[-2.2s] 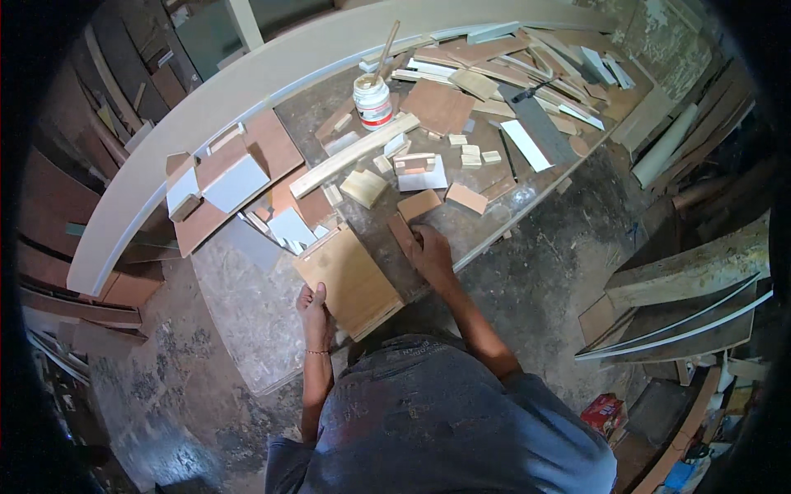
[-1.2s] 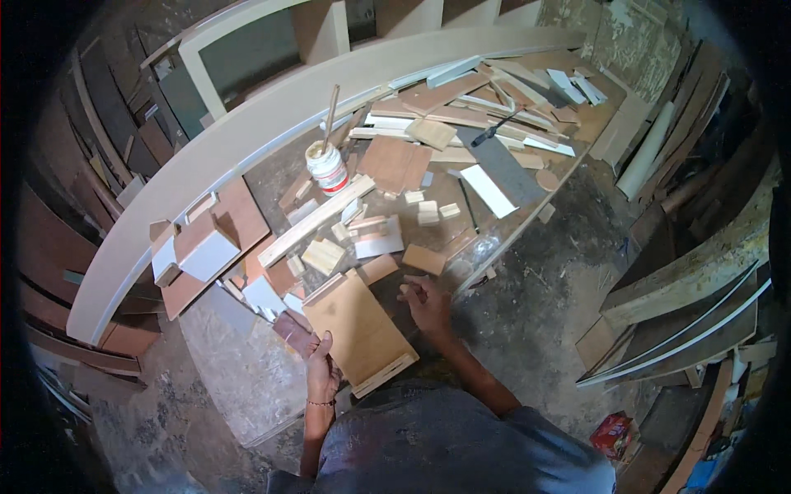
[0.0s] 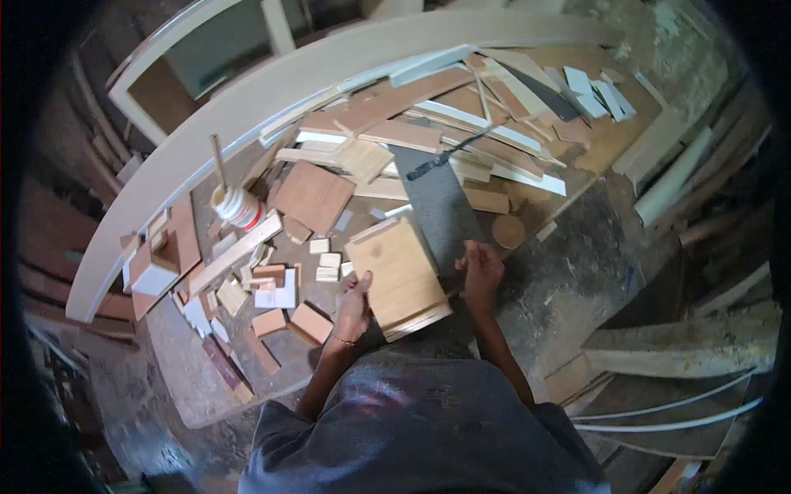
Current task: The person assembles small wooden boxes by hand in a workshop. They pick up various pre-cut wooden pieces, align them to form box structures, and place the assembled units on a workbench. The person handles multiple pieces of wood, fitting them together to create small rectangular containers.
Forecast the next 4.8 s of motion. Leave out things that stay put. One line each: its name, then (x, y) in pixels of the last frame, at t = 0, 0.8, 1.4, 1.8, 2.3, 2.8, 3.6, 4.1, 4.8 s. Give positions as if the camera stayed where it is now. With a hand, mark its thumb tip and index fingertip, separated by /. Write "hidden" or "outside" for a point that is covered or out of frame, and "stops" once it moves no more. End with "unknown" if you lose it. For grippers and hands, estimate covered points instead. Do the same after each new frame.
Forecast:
plywood box base with end walls: (398, 278) (473, 213) (470, 172) (470, 127) (484, 110) (484, 108) (486, 107) (488, 107) (483, 92)
white-faced wood strip: (482, 98) (482, 98) (475, 102) (504, 93) (492, 103) (489, 104) (490, 102) (492, 102) (492, 90)
left hand: (369, 273)/(375, 269) (450, 218)/(447, 213) (453, 179)/(449, 176) (450, 126)/(448, 125) (467, 105)/(461, 105) (467, 102)/(463, 103) (465, 101)/(465, 103) (466, 100)/(466, 102) (458, 83)/(460, 85)
right hand: (467, 246)/(464, 247) (518, 146)/(514, 147) (474, 102)/(477, 106) (525, 121)/(519, 111) (526, 141)/(521, 129) (522, 141)/(516, 128) (522, 143)/(516, 129) (523, 143)/(517, 128) (525, 132)/(519, 119)

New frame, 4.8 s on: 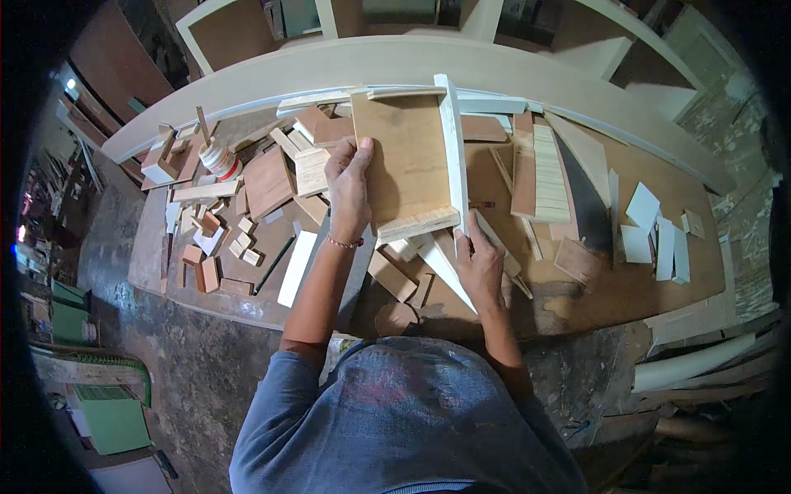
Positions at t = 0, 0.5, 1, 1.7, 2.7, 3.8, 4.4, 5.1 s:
plywood box base with end walls: (405, 163) (402, 161) (403, 156) (400, 158) (379, 150) (389, 155) (390, 157) (414, 170)
white-faced wood strip: (455, 163) (453, 167) (454, 163) (453, 164) (402, 179) (355, 194) stops
left hand: (367, 142)/(375, 145) (365, 139)/(374, 143) (365, 135)/(374, 140) (349, 136)/(359, 141) (330, 152)/(344, 151) (329, 165)/(346, 166) (329, 171)/(339, 157) (347, 144)/(363, 133)
right hand: (461, 235)/(469, 215) (462, 238)/(472, 216) (459, 234)/(469, 214) (458, 236)/(467, 214) (436, 264)/(443, 237) (404, 264)/(407, 242) (392, 274)/(401, 249) (442, 249)/(461, 223)

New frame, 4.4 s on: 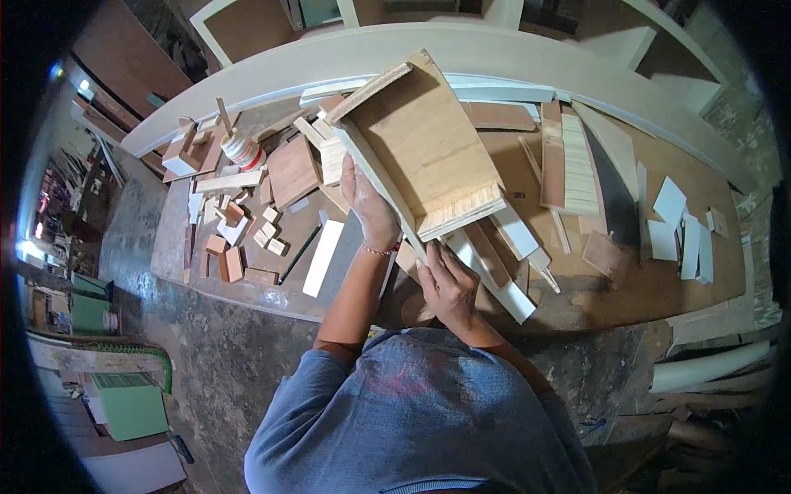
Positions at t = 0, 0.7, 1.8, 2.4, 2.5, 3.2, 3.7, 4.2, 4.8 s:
plywood box base with end walls: (420, 146) (445, 159) (433, 163) (435, 175) (438, 176) (432, 162) (430, 148) (432, 131) (429, 127)
white-faced wood strip: (382, 189) (386, 184) (385, 192) (398, 217) (400, 217) (395, 203) (394, 190) (388, 172) (384, 169)
long brown plywood strip: (546, 193) (546, 193) (546, 193) (545, 190) (545, 189) (513, 176) (480, 162) (485, 145) (485, 141)
left hand: (358, 159)/(368, 146) (376, 132)/(392, 121) (373, 147)/(386, 137) (382, 161)/(390, 159) (386, 159)/(398, 160) (376, 146)/(385, 148) (378, 124)/(392, 134) (373, 108)/(386, 101) (367, 104)/(381, 102)
right hand: (421, 265)/(431, 240) (473, 240)/(492, 214) (468, 229)/(478, 206) (552, 227)/(564, 218) (552, 228)/(564, 218) (532, 246)/(529, 233) (499, 235)/(499, 206) (497, 226)/(500, 198) (495, 228)/(500, 200)

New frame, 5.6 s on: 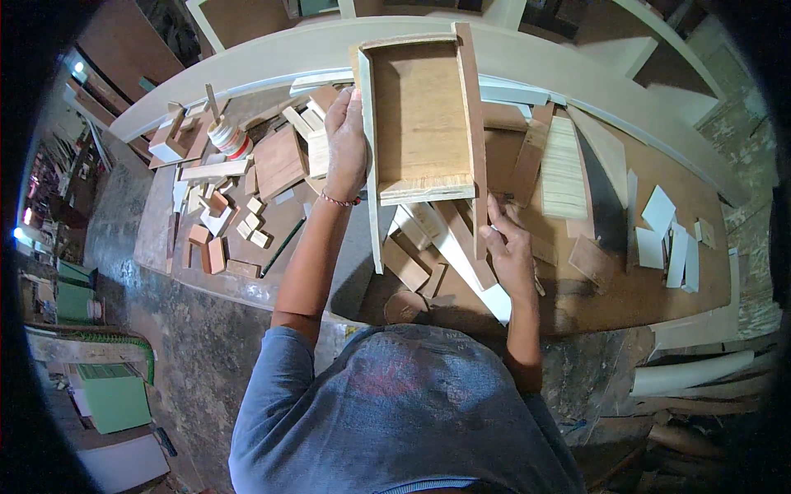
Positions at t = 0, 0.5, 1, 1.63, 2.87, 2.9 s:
plywood box base with end walls: (419, 120) (416, 119) (417, 122) (438, 148) (418, 191) (412, 197)
white-faced wood strip: (371, 162) (368, 163) (370, 165) (403, 191) (551, 231) (551, 231)
long brown plywood strip: (473, 138) (469, 139) (470, 142) (515, 180) hidden hidden
left hand: (358, 92)/(376, 93) (352, 93)/(369, 94) (358, 95)/(375, 97) (392, 128)/(406, 139) (373, 181)/(391, 172) (369, 187)/(387, 177)
right hand: (484, 227)/(489, 198) (485, 228)/(487, 194) (487, 229)/(487, 196) (510, 221)/(517, 206) (477, 241)/(464, 230) (470, 244)/(456, 235)

